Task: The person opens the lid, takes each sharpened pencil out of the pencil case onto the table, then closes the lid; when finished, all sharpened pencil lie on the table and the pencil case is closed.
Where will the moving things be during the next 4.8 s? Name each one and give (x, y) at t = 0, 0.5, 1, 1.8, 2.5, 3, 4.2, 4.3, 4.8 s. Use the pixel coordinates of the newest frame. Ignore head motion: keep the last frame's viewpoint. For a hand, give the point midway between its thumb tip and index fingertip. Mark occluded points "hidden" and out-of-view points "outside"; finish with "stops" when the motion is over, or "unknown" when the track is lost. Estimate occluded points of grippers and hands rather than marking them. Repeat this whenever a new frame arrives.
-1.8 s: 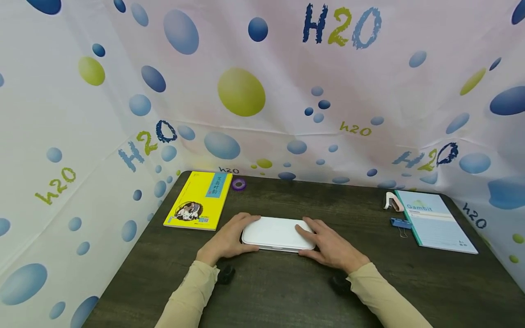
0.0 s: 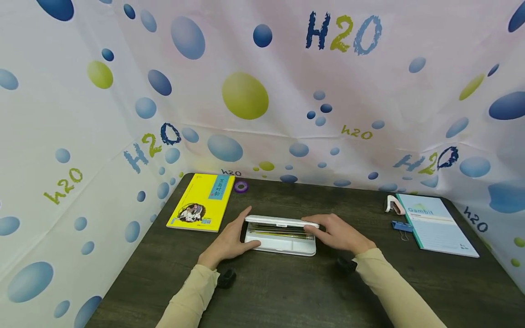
white pencil case: (281, 233) (281, 226) stops
right hand: (303, 226) (308, 206) (311, 199) (311, 197) (310, 199) (315, 198) (302, 234) stops

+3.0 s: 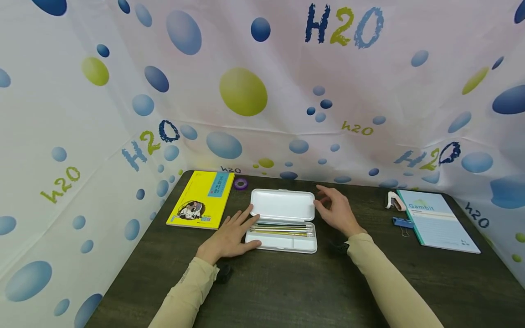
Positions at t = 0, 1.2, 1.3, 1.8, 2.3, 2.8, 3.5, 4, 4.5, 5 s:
teal pencil: hidden hidden hidden hidden hidden (283, 226) (317, 220) (360, 216) (365, 222) (365, 224)
right hand: (315, 195) (302, 231) (302, 232) (303, 235) (305, 238) (309, 233) (341, 228) (383, 228) (386, 235) (384, 238)

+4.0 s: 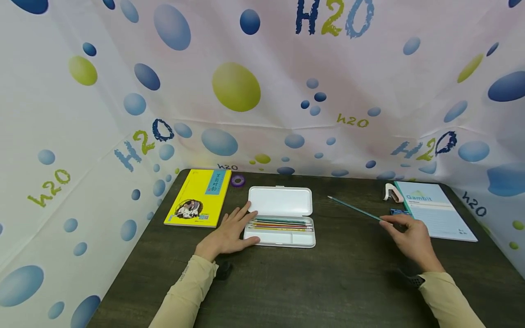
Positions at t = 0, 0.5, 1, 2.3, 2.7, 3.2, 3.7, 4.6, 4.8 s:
right hand: (381, 221) (384, 228) (382, 231) (305, 226) (302, 229) (303, 231) (303, 232) (305, 232) (308, 230)

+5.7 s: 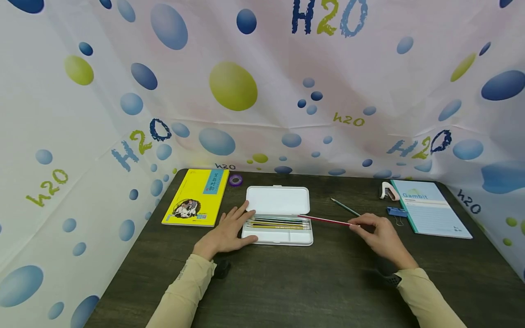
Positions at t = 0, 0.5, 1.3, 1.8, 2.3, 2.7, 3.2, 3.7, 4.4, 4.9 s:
red pencil: (327, 220) (357, 216) (356, 221) stops
right hand: (350, 225) (379, 227) (375, 235) (360, 228) (324, 223) (301, 223) (294, 226) (293, 228) (295, 232) (298, 231)

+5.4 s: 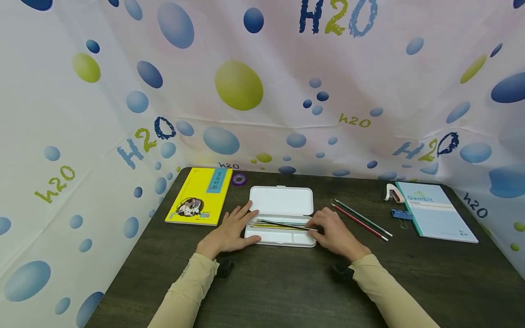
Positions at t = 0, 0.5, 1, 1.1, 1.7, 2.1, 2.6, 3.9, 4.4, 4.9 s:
black pencil: (289, 225) (302, 227) (342, 219) (347, 218) (356, 223) stops
right hand: (306, 232) (323, 232) (364, 231) (372, 231) (377, 239) (375, 241) (371, 238) (300, 229) (300, 226) (303, 230)

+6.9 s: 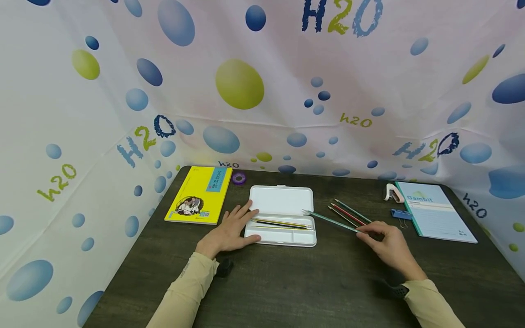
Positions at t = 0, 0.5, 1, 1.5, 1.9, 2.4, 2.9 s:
teal pencil: (334, 222) (352, 226) (353, 230) stops
right hand: (357, 234) (376, 240) (373, 247) (373, 248) (370, 240) (332, 229) (304, 226)

